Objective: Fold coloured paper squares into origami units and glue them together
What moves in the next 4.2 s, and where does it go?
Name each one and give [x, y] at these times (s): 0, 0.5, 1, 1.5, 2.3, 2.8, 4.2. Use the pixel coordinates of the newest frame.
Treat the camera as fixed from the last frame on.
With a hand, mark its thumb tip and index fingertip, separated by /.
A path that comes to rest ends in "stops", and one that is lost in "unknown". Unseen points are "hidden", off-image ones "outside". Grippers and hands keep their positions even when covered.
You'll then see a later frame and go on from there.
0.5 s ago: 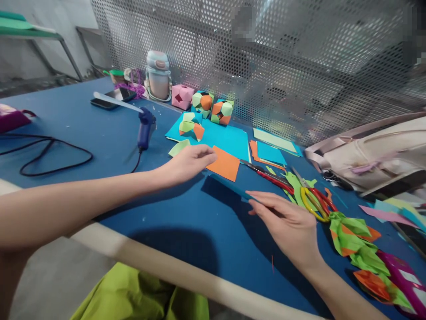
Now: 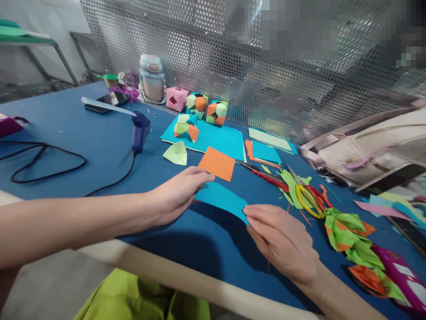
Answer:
blue paper square: [221, 198] [223, 203] [225, 206] [224, 213] [220, 224] [219, 225] [219, 221]
right hand: [251, 224]/[241, 227] [239, 225]/[235, 212] [238, 201]/[238, 196] [236, 212]/[228, 209] [237, 226]/[222, 226] [236, 229]/[222, 229] [236, 239]/[225, 238]

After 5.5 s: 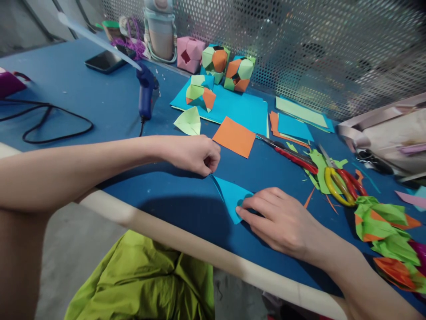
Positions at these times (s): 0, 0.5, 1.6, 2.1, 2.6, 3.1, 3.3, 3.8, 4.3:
blue paper square: [232, 196] [237, 194] [237, 199] [241, 198] [243, 199] [232, 196] [228, 194] [226, 194] [219, 190]
left hand: [207, 170]/[208, 175] [234, 226]/[224, 212] [242, 269]/[231, 238] [240, 262]/[227, 235] [240, 263]/[226, 237] [239, 270]/[224, 241] [240, 273]/[226, 238] [239, 272]/[224, 240] [237, 273]/[224, 243]
right hand: [250, 218]/[237, 214] [247, 219]/[245, 222] [260, 205]/[256, 209] [270, 203]/[269, 209] [285, 194]/[265, 190] [246, 214]/[224, 192] [245, 210]/[222, 190] [245, 206]/[222, 192] [240, 203]/[215, 190]

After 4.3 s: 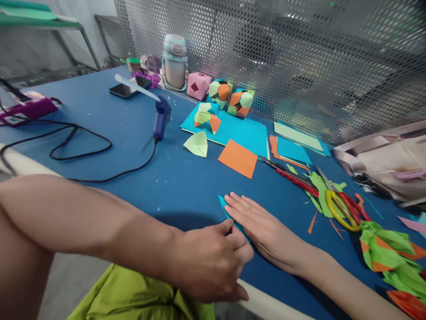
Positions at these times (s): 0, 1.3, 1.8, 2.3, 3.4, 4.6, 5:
blue paper square: [226, 210] [246, 218] [249, 211] [239, 225] [244, 218] [255, 205] [257, 206]
left hand: [246, 302]/[232, 267] [245, 293]/[233, 266] [247, 288]/[237, 266] [246, 293]/[233, 267] [245, 300]/[231, 265] [242, 201]/[253, 176] [242, 202]/[253, 171]
right hand: [246, 225]/[222, 209] [287, 258]/[268, 228] [247, 281]/[230, 217] [239, 271]/[224, 205] [257, 245]/[238, 204] [275, 206]/[274, 213] [271, 205]/[272, 199]

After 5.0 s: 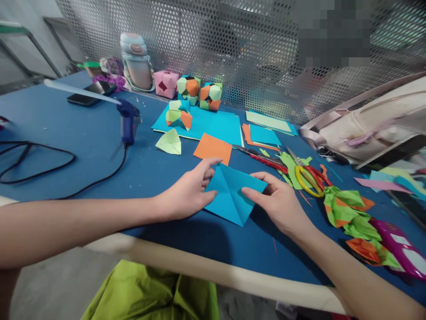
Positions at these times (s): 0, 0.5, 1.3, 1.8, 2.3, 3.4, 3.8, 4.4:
blue paper square: [231, 193] [230, 202] [226, 204] [223, 204] [223, 203] [228, 203] [229, 203] [232, 200]
left hand: [216, 192]/[223, 161] [203, 189]/[225, 175] [203, 191]/[213, 193] [200, 195]/[208, 200] stops
right hand: [242, 190]/[244, 184] [248, 194]/[245, 198] [240, 206]/[232, 200] [243, 213]/[227, 208] [245, 216]/[233, 214] [249, 220]/[236, 215] [249, 221]/[236, 217] [248, 223]/[235, 220]

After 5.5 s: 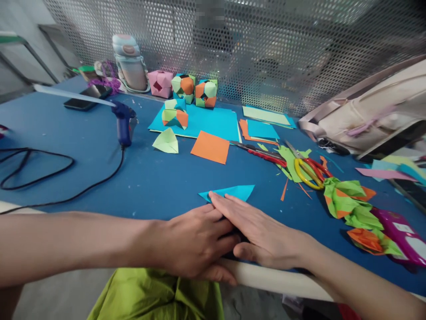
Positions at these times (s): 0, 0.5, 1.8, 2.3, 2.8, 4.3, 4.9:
blue paper square: [231, 194] [224, 202] [241, 186] [225, 192] [225, 200] [231, 189] [229, 181]
left hand: [239, 297]/[237, 248] [236, 299]/[239, 242] [237, 311]/[239, 240] [235, 308]/[236, 241] [236, 275]/[238, 236] [223, 195]/[224, 184] [221, 174]/[221, 174]
right hand: [230, 261]/[211, 199] [236, 229]/[222, 182] [220, 230]/[193, 198] [234, 245]/[209, 192] [244, 220]/[230, 180] [242, 177]/[239, 176] [242, 177]/[243, 160]

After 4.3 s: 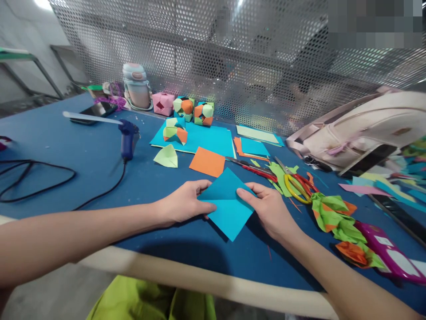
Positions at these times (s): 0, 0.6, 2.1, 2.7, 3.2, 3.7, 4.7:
blue paper square: [228, 203] [226, 195] [220, 206] [217, 206] [219, 207] stops
left hand: [221, 208]/[221, 198] [219, 188]/[218, 188] [217, 196]/[222, 191] [213, 194]/[219, 187] [217, 195]/[218, 192] [218, 207]/[219, 190] [220, 202]/[220, 190]
right hand: [237, 191]/[235, 191] [238, 192]/[238, 176] [233, 196]/[230, 198] [234, 193]/[230, 193] [234, 191]/[235, 186] [237, 191]/[238, 186] [238, 190]/[239, 187]

